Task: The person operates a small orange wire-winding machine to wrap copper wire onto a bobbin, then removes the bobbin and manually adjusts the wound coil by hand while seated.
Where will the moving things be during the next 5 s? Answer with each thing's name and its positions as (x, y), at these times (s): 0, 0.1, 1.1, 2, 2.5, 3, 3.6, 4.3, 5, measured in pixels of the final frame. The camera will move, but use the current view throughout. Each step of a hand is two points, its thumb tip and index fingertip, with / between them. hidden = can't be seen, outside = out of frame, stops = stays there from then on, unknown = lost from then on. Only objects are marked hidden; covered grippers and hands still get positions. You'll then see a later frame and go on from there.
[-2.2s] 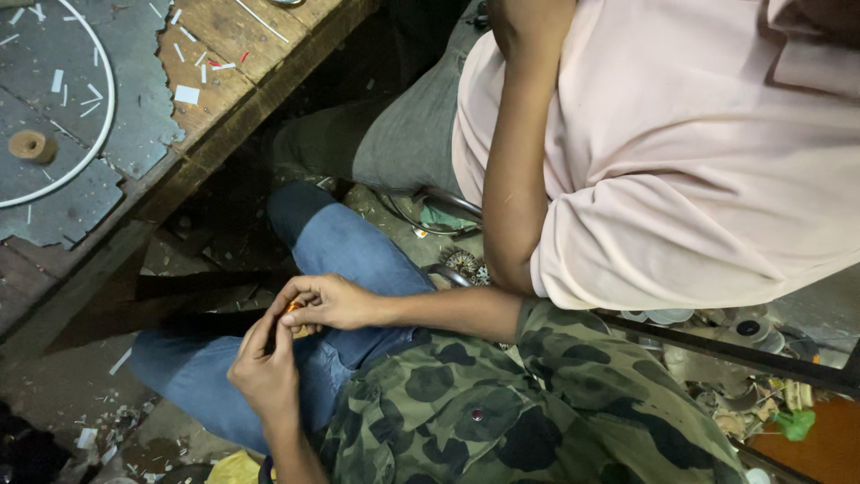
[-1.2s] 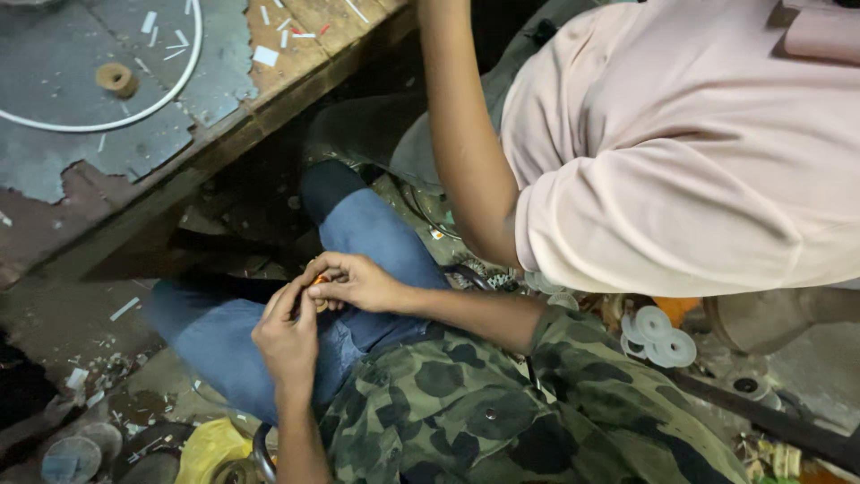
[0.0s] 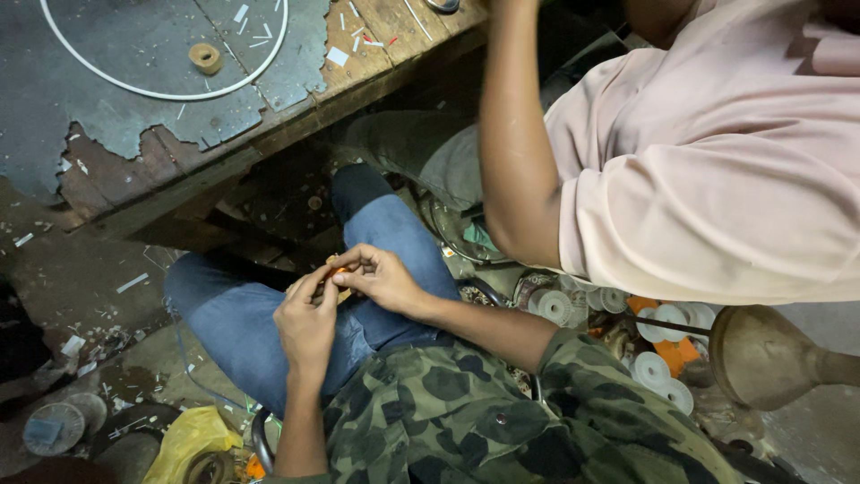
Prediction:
left hand: (331, 278)/(325, 264) (333, 277)/(326, 261) (340, 286)/(339, 267) (339, 276)/(339, 260) (339, 272)/(337, 251) (338, 271)/(336, 254) (336, 282)/(337, 265) (335, 291)/(334, 271) (337, 291)/(336, 272)
right hand: (340, 276)/(334, 263) (340, 274)/(335, 263) (359, 267)/(352, 262) (356, 258)/(350, 252) (357, 249)/(351, 243) (354, 255)/(347, 249) (353, 269)/(345, 263) (350, 277)/(343, 272) (352, 277)/(345, 273)

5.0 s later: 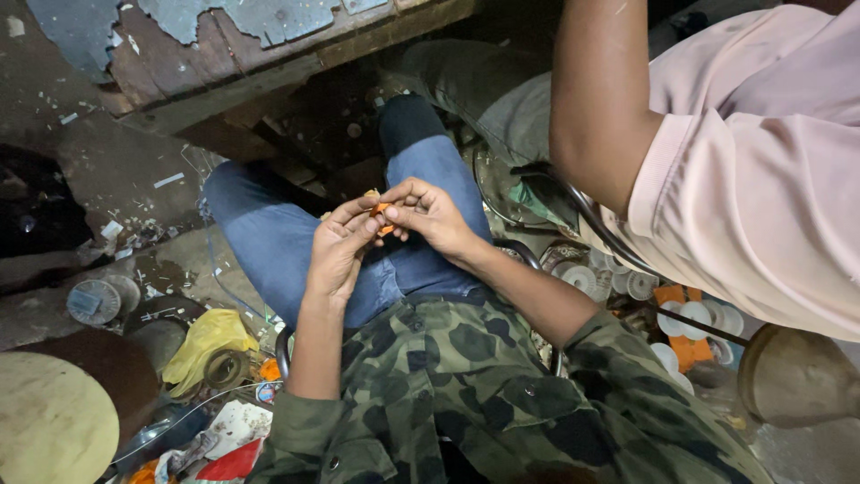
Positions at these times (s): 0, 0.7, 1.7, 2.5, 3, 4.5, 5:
small orange bobbin with wire coil: (383, 218) (390, 204) (380, 208) (393, 214) stops
right hand: (392, 209)/(384, 204) (398, 197)/(393, 190) (387, 205)/(380, 196) (399, 207)/(391, 200) (408, 193)/(398, 186) (403, 203)/(389, 193) (399, 201)/(390, 193)

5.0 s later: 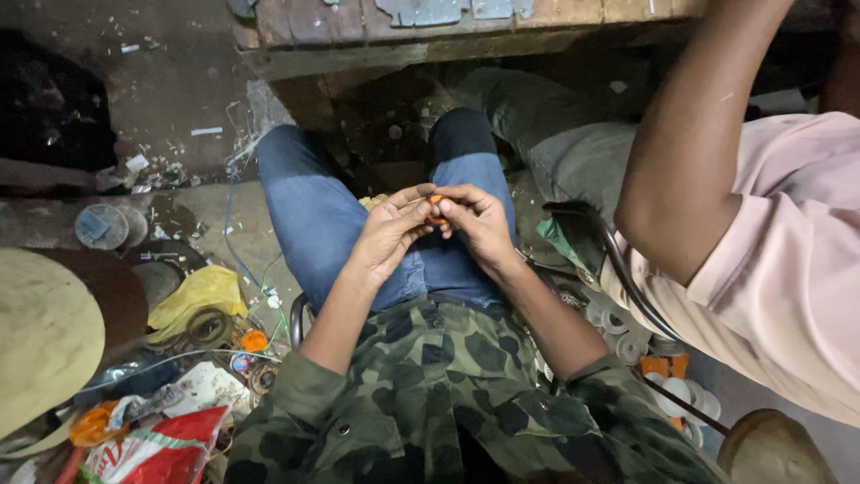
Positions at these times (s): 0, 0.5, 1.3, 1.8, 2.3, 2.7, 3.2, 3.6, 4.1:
small orange bobbin with wire coil: (435, 210) (433, 209) (435, 210) (434, 212) (433, 220) (431, 211) (415, 203) (423, 112) hidden
left hand: (421, 205)/(431, 191) (420, 204)/(423, 190) (426, 205)/(430, 196) (429, 210)/(428, 199) (430, 215)/(430, 204) (429, 208)/(426, 198) (406, 196)/(402, 185) (410, 107)/(405, 90) (789, 11)/outside
right hand: (444, 205)/(437, 195) (437, 204)/(431, 193) (441, 227)/(436, 205) (433, 237)/(431, 215) (429, 239)/(433, 220) (428, 236)/(429, 217) (421, 237)/(419, 201) (433, 218)/(432, 196) (436, 238)/(432, 220)

